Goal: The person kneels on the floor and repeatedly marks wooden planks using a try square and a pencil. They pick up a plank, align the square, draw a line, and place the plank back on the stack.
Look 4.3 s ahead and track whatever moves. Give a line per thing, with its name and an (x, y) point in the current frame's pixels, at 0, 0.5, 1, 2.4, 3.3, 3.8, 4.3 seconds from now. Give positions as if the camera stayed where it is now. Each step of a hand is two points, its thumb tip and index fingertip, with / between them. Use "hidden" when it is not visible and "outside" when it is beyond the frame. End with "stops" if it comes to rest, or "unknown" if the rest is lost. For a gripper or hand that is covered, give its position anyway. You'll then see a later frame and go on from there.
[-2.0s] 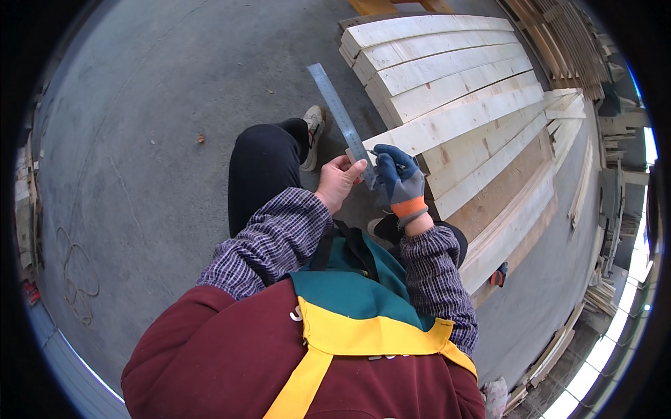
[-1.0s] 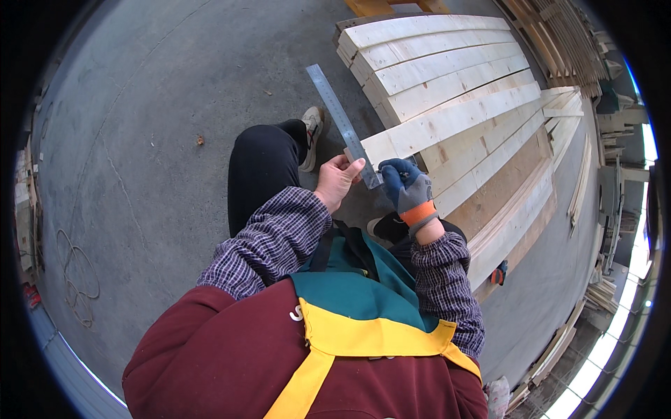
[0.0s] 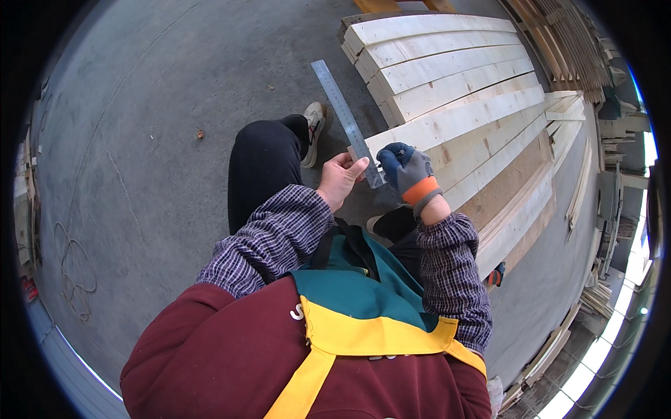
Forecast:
metal try square: (351, 128) (350, 129) (350, 129) (491, 182) (493, 184) (480, 178) (493, 172)
pencil: (382, 164) (371, 148) (378, 120) hidden hidden hidden hidden
pale wooden plank: (462, 118) (465, 121) (465, 119) (477, 130) (476, 130) (492, 136) (505, 144)
left hand: (366, 160)/(365, 160) (366, 162)/(364, 161) (366, 161)/(364, 162) (369, 167)/(362, 154) (369, 164)/(362, 151) (363, 159)/(362, 145) (213, 131)/(222, 100)
right hand: (384, 152)/(382, 153) (373, 138)/(375, 138) (385, 108)/(381, 108) (483, 203)/(483, 201) (487, 201)/(481, 197) (463, 187)/(463, 188) (453, 169)/(474, 165)

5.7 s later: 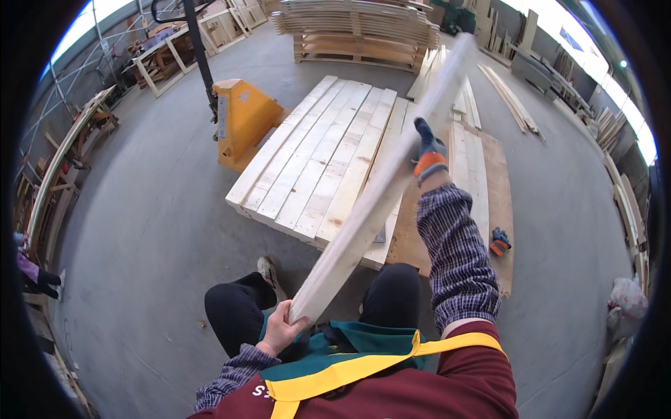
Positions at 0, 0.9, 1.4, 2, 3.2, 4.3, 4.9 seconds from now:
metal try square: (381, 235) (386, 212) (340, 231) (263, 259) stops
pale wooden plank: (390, 178) (324, 190) stops
left hand: (307, 317)/(297, 302) (280, 258)/(287, 261) (272, 273)/(277, 276) (278, 263)/(280, 266) (293, 277)/(286, 270) (292, 278)/(287, 271) (291, 271)/(285, 274)
right hand: (416, 123)/(422, 134) (386, 234)/(396, 238) (363, 229)/(363, 218) (312, 281)/(303, 270) (313, 268)/(313, 268) stops

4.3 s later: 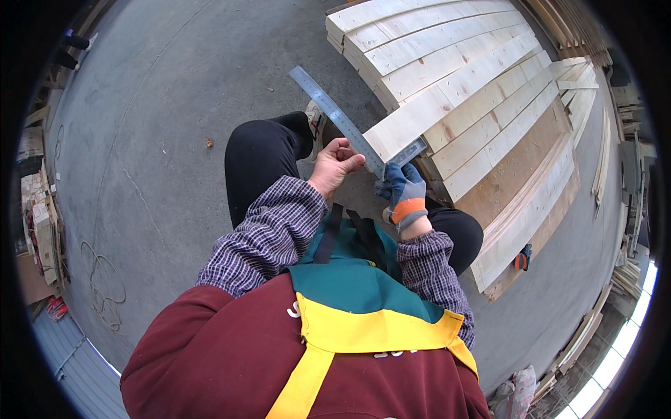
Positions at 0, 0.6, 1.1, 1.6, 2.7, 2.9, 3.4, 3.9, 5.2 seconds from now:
pencil: hidden hidden (429, 163) (407, 177) (372, 139) (373, 143) (382, 151) (389, 158) hidden
right hand: (392, 162)/(388, 160) (392, 162)/(388, 160) (432, 177)/(430, 163) (406, 168)/(396, 162) (380, 132)/(373, 131) (383, 135)/(375, 135) (388, 140)/(381, 141) (394, 144)/(388, 151) (402, 157)/(410, 149)

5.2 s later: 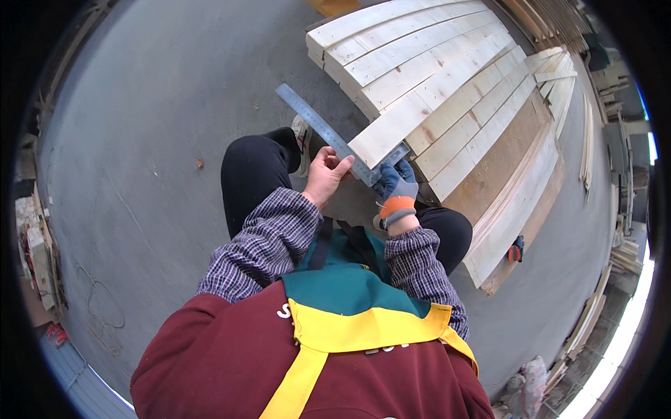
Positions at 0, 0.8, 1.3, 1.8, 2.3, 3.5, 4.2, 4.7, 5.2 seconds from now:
metal try square: (333, 139) (448, 135) (461, 148) stops
pale wooden plank: (440, 91) (451, 93) (443, 115) (504, 165) (513, 231) (518, 211) (513, 212) (525, 209) (525, 209)
left hand: (350, 157)/(344, 155) (329, 171)/(334, 163) (334, 244)/(333, 227) (427, 261)/(427, 244) (468, 301)/(456, 289) (398, 219)/(397, 220) (402, 226)/(398, 226) (383, 208)/(380, 208) (400, 162)/(389, 137)
right hand: (387, 163)/(394, 155) (439, 163)/(437, 163) (412, 142)/(405, 147) (504, 188)/(497, 184) (511, 244)/(509, 247) (495, 243)/(514, 242) (447, 286)/(461, 281) (490, 285)/(493, 284) (440, 168)/(451, 160)

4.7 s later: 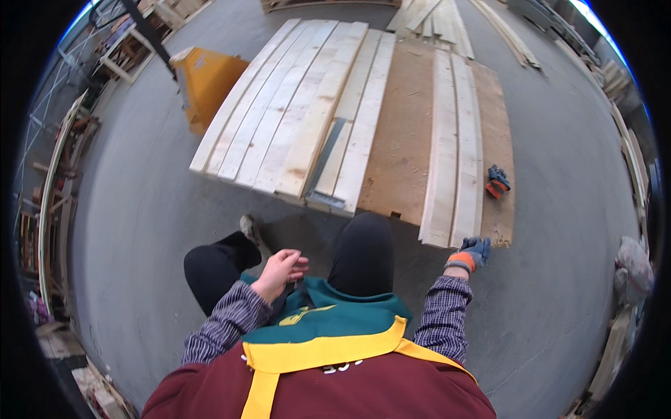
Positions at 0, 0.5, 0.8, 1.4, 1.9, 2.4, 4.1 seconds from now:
metal try square: (323, 163) (323, 163) (326, 156) (346, 153) (343, 155) (349, 154) (212, 224)
pencil: hidden hidden (331, 180) (354, 165) hidden hidden hidden
wooden plank with brown knot: (325, 105) (325, 105) (321, 102) (318, 116) (305, 132) (299, 135) (259, 140)
left hand: (297, 253)/(301, 253) (296, 209)/(278, 196) (306, 195)/(281, 179) (296, 234)/(274, 217) (278, 265)/(256, 245) (273, 285)/(248, 260) (229, 227)/(227, 222)
right hand: (483, 240)/(488, 236) (323, 189)/(332, 174) (326, 195)/(329, 191) (333, 181)/(341, 174) (312, 166)/(321, 163) (313, 155)/(321, 155) (263, 238)/(265, 236)

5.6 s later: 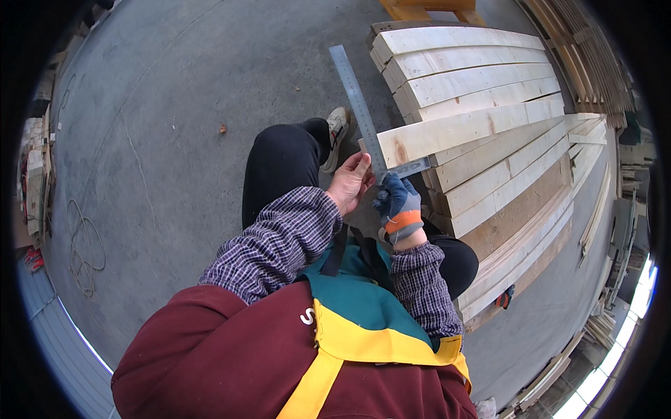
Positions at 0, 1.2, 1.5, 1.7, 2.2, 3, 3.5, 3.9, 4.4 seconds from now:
pencil: hidden hidden (426, 204) (417, 186) (406, 179) (395, 150) (391, 143) (399, 166) (399, 166)
left hand: (365, 154)/(370, 152) (380, 155)/(374, 154) stops
right hand: (390, 173)/(386, 174) (392, 180)/(390, 173) (419, 205)/(419, 189) (413, 184)/(411, 172) (401, 177)/(402, 168) (391, 152)/(391, 139) (389, 147)/(390, 134) (395, 165)/(395, 157) (395, 161)/(397, 158)

